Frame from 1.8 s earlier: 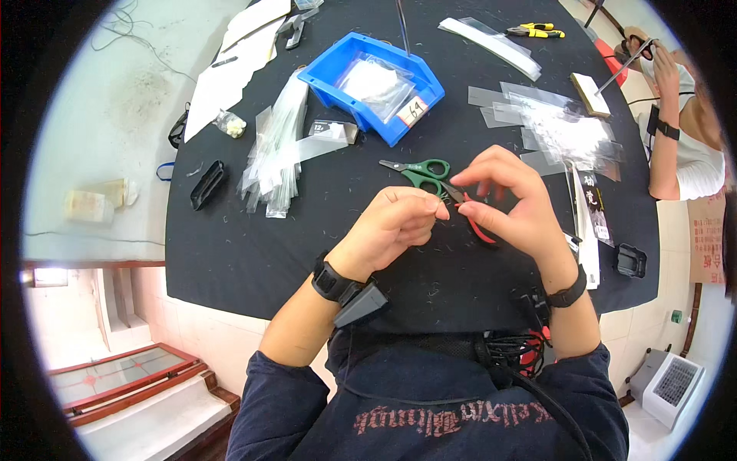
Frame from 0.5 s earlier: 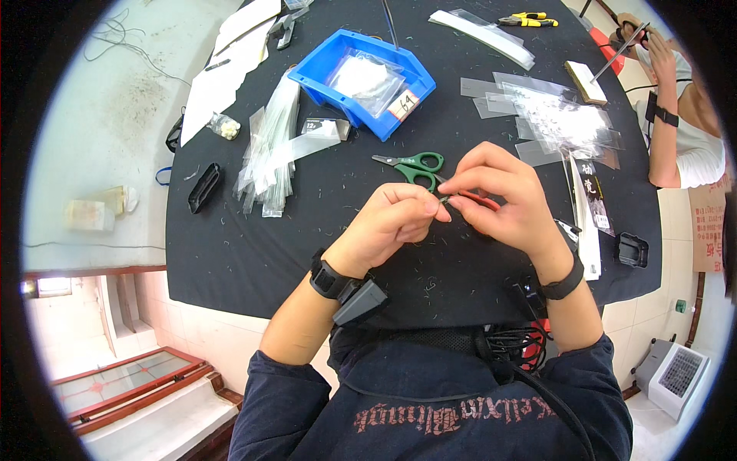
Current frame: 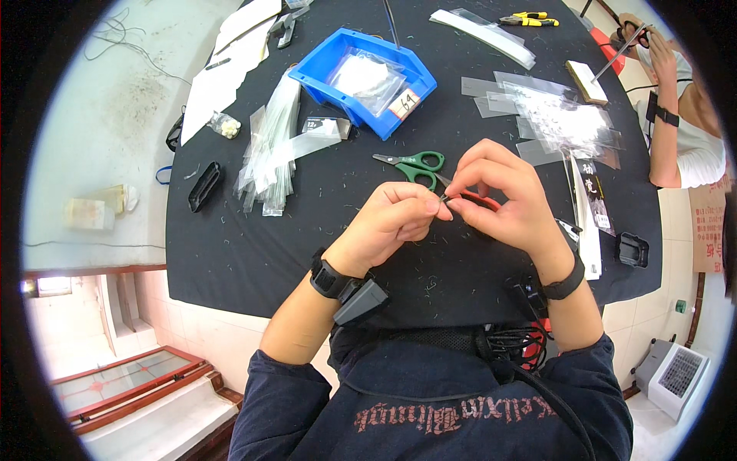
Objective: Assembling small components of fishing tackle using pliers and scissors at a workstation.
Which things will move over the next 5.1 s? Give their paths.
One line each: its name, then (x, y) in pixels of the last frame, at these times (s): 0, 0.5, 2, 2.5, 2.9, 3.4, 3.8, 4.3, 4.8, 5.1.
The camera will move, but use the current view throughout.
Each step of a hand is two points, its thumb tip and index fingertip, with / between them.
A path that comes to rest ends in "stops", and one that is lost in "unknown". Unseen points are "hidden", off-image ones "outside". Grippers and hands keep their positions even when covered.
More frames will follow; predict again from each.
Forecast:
small fishing hooks with thin line: (444, 198) (446, 200) (452, 209) (452, 209) (452, 210) (452, 211) (449, 214) (451, 204) (381, 145) (375, 144)
left hand: (433, 202)/(442, 217) (435, 203)/(444, 218) (440, 207)/(449, 224) (444, 214)/(450, 228) (446, 214)/(453, 225) (446, 216)/(451, 231) (446, 214)/(451, 225) (439, 210)/(448, 218) (375, 153)/(392, 153) (371, 151)/(387, 151)
right hand: (459, 204)/(462, 192) (459, 202)/(464, 192) (461, 215)/(469, 210) (460, 217)/(472, 211) (460, 218)/(474, 211) (466, 209)/(469, 198) (461, 218)/(463, 206) (465, 188)/(471, 180) (431, 180)/(436, 167) (431, 177)/(437, 163)

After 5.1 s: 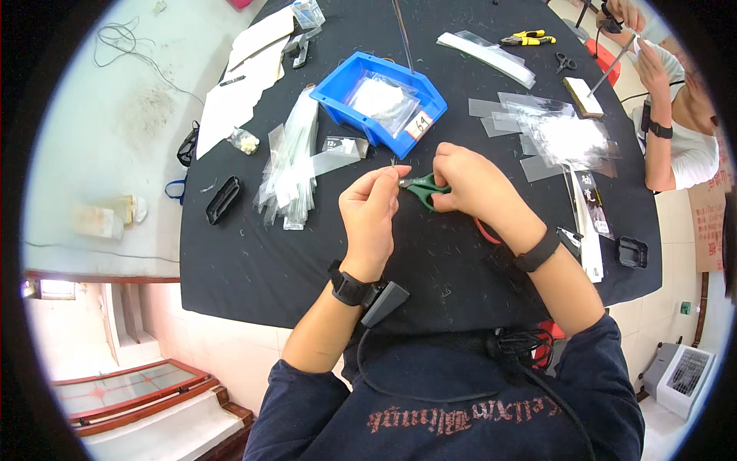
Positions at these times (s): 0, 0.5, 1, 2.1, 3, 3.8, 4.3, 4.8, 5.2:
green-handled scissors: (424, 187) (505, 170) (479, 207) (476, 210) (481, 203) (479, 211) (479, 212) (478, 211) (511, 184)
small fishing hooks with thin line: (394, 163) (408, 171) (435, 189) (444, 195) (441, 189) (449, 196) (449, 197) (448, 198) (444, 190)
left hand: (391, 168)/(405, 169) (404, 179)/(414, 176) (427, 198)/(434, 194) (438, 206)/(442, 202) (435, 200)/(441, 197) (442, 207)/(448, 202) (443, 207)/(447, 203) (442, 208)/(450, 204) (439, 199)/(445, 199)
right hand: (443, 193)/(449, 180) (506, 186)/(518, 171) (491, 230)/(507, 210) (494, 229)/(506, 212) (500, 223)/(508, 204) (500, 227)/(508, 208) (498, 227)/(508, 210) (500, 227)/(511, 211) (510, 203)/(525, 192)

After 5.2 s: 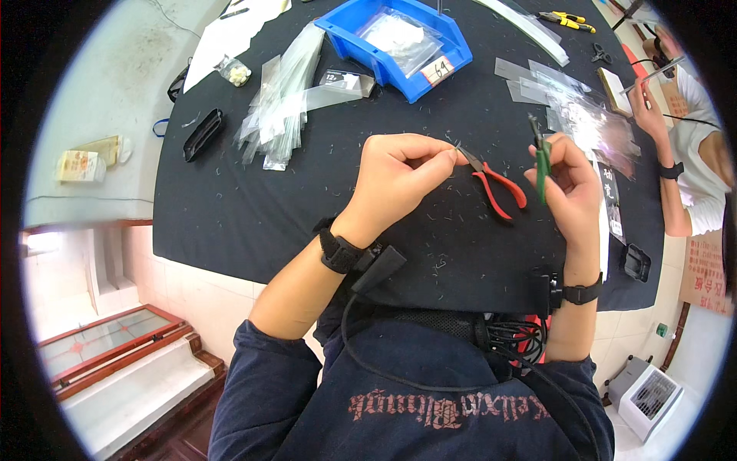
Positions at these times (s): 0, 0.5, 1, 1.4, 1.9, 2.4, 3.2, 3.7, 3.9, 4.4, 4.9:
green-handled scissors: (540, 156) (520, 159) (520, 165) (525, 179) (526, 182) (518, 185) (530, 146) (513, 155) (514, 154) (513, 162) (504, 152)
small fishing hooks with thin line: (457, 146) (471, 165) (483, 185) (482, 182) (485, 185) (483, 190) (477, 171) (468, 151) (473, 157) (476, 160) (477, 163)
left hand: (451, 155)/(457, 157) (459, 167)/(466, 165) (469, 195)/(469, 192) (469, 190)/(475, 193) (472, 194)/(478, 196) (475, 197)/(475, 201) (470, 178)/(478, 190) (459, 154)/(467, 171) (464, 157)/(472, 174) stops
right hand: (530, 177)/(548, 169) (507, 179)/(520, 154) (498, 181)/(526, 151) (497, 193)/(517, 158) (496, 195)/(518, 155) (496, 200)/(511, 165) (514, 163)/(532, 158) (523, 173)/(539, 161) (527, 173)/(536, 158) (529, 173)/(527, 152) (522, 171)/(523, 157)

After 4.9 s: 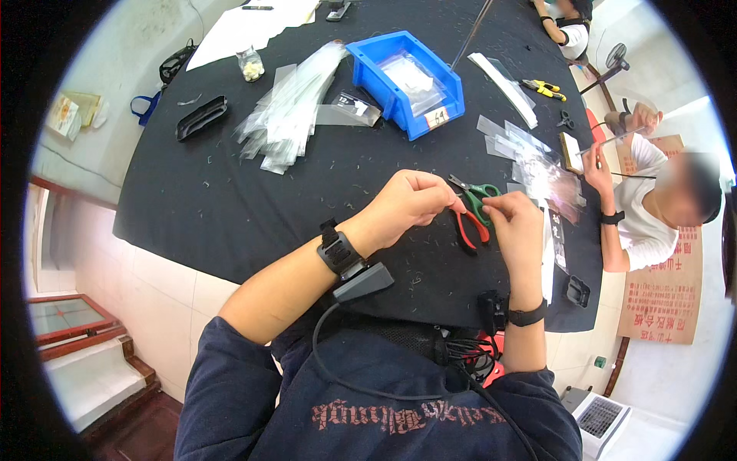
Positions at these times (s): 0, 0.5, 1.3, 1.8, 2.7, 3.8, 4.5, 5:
small fishing hooks with thin line: (459, 198) (463, 204) (509, 66) outside outside outside outside outside
left hand: (454, 195)/(457, 210) (460, 204)/(459, 218) (494, 65)/(502, 82) outside outside outside (425, 20)/(426, 8) (416, 28)/(424, 12)
right hand: (488, 210)/(491, 199) (466, 209)/(469, 200) (525, 65)/(530, 62) outside outside outside stops

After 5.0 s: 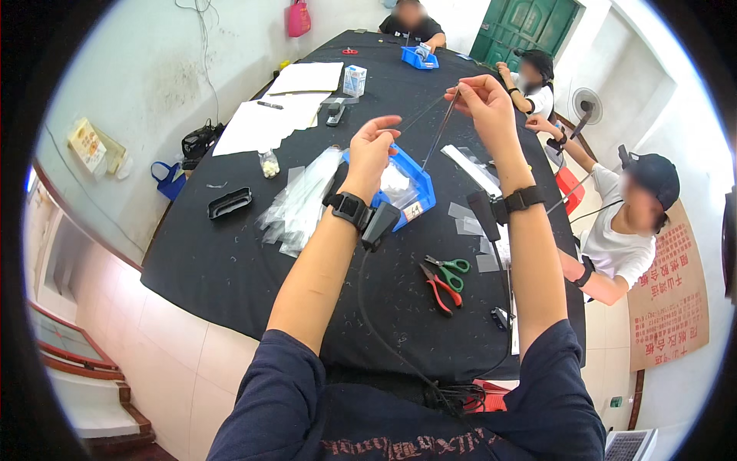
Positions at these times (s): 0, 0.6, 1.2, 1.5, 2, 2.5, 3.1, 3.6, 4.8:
long clear plastic sleeve: hidden hidden hidden hidden hidden (472, 158) (513, 138) (485, 97) (479, 72)
left hand: (392, 139)/(398, 123) (387, 137)/(405, 137) (407, 139)/(404, 149) (406, 133)/(408, 141) (405, 143)/(416, 150) stops
right hand: (462, 84)/(460, 84) (464, 84)/(461, 84) (470, 86)/(467, 86) (472, 88)/(469, 86) (497, 130)/(490, 123) (480, 171)/(486, 170) (518, 145)/(517, 148) (490, 98)/(484, 97) (473, 67)/(470, 67)

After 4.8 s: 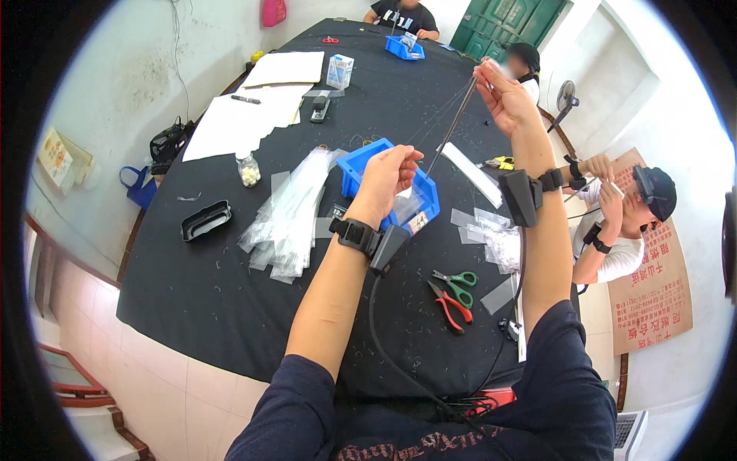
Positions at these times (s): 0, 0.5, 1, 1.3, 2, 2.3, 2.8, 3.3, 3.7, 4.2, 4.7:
long clear plastic sleeve: (493, 70) (490, 68) (492, 71) (486, 70) (487, 69) (467, 86) (440, 113) (451, 119) (452, 118) (467, 60) (317, 219)
right hand: (487, 66)/(482, 64) (487, 69)/(481, 62) (491, 71)/(485, 67) (493, 69)/(482, 63) (485, 75)/(483, 57) (457, 113)/(455, 99) (423, 166)/(423, 154) (517, 236)/(516, 227) (533, 239)/(534, 230) stops

